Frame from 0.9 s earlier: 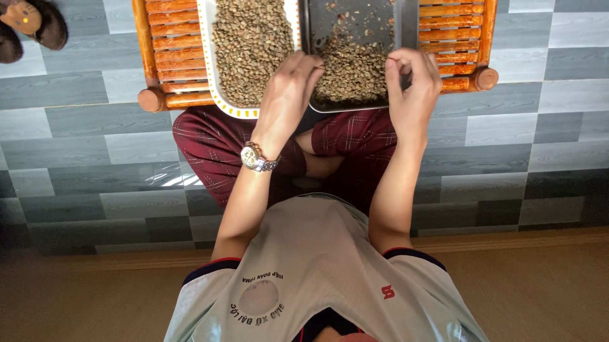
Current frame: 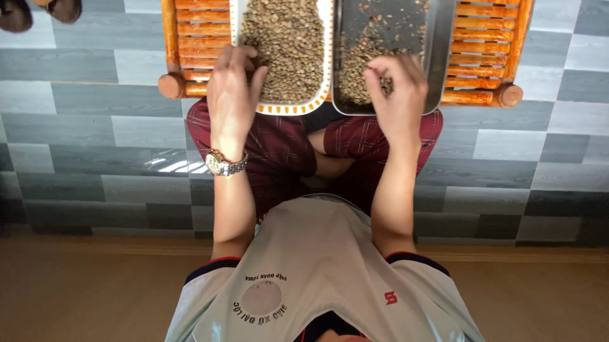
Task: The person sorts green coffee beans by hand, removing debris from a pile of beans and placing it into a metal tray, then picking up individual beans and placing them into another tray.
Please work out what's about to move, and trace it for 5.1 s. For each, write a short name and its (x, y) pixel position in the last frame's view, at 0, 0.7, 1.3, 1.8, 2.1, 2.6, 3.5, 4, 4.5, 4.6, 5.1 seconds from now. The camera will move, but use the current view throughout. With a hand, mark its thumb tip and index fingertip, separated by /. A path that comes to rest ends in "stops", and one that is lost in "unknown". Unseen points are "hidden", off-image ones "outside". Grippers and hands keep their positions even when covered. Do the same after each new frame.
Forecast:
small green coffee bean: hidden (279, 57) (301, 61) (389, 70) hidden hidden hidden hidden hidden hidden hidden
small dark coffee bean: hidden hidden (267, 66) (271, 69) (342, 84) hidden hidden hidden hidden hidden hidden
left hand: (262, 72)/(252, 55) (264, 68)/(261, 59) (263, 73)/(259, 60) (269, 76)/(267, 67) (338, 86)/(341, 83) (336, 81)/(333, 78) (266, 66)/(267, 55) (266, 66)/(268, 60) (267, 62)/(267, 59) (268, 65)/(267, 64) (266, 75)/(265, 69)
right hand: (367, 70)/(370, 69) (281, 59)/(286, 56) (302, 60)/(305, 59) (389, 73)/(396, 71) (409, 76)/(412, 75) (415, 83)/(421, 81) (365, 83)/(370, 83) (365, 87)/(370, 84) (326, 76)/(330, 71) (312, 74)/(315, 69) (293, 67)/(299, 67)

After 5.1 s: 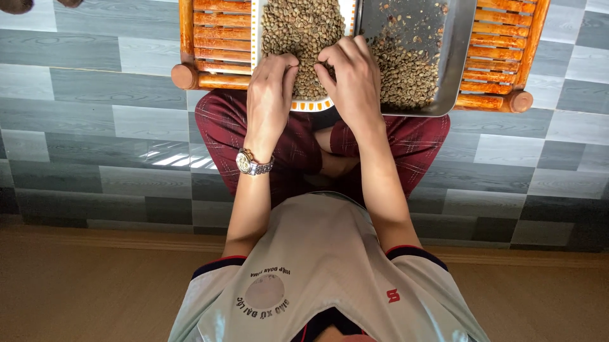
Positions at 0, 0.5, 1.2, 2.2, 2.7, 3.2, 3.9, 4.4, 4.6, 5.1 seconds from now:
small green coffee bean: (297, 65) (308, 68) (393, 80) hidden hidden hidden hidden hidden hidden hidden
small dark coffee bean: hidden hidden hidden (290, 51) (289, 54) (372, 88) (388, 89) hidden hidden hidden
left hand: (294, 70)/(294, 64) (306, 73)/(306, 66) (392, 82)/(388, 73) (285, 59)/(286, 42) (284, 60)/(286, 49) (368, 91)/(373, 83) (383, 93)/(387, 83) (334, 67)/(336, 56) (288, 38)/(286, 23) (285, 34)/(290, 25)
right hand: (318, 64)/(325, 63) (355, 66)/(358, 68) (442, 83)/(448, 80) (396, 82)/(398, 79) (393, 83)/(396, 80) (369, 91)/(377, 88) (415, 92)/(416, 90) (416, 89)/(422, 85) (408, 87)/(411, 84) (395, 88)/(398, 84)

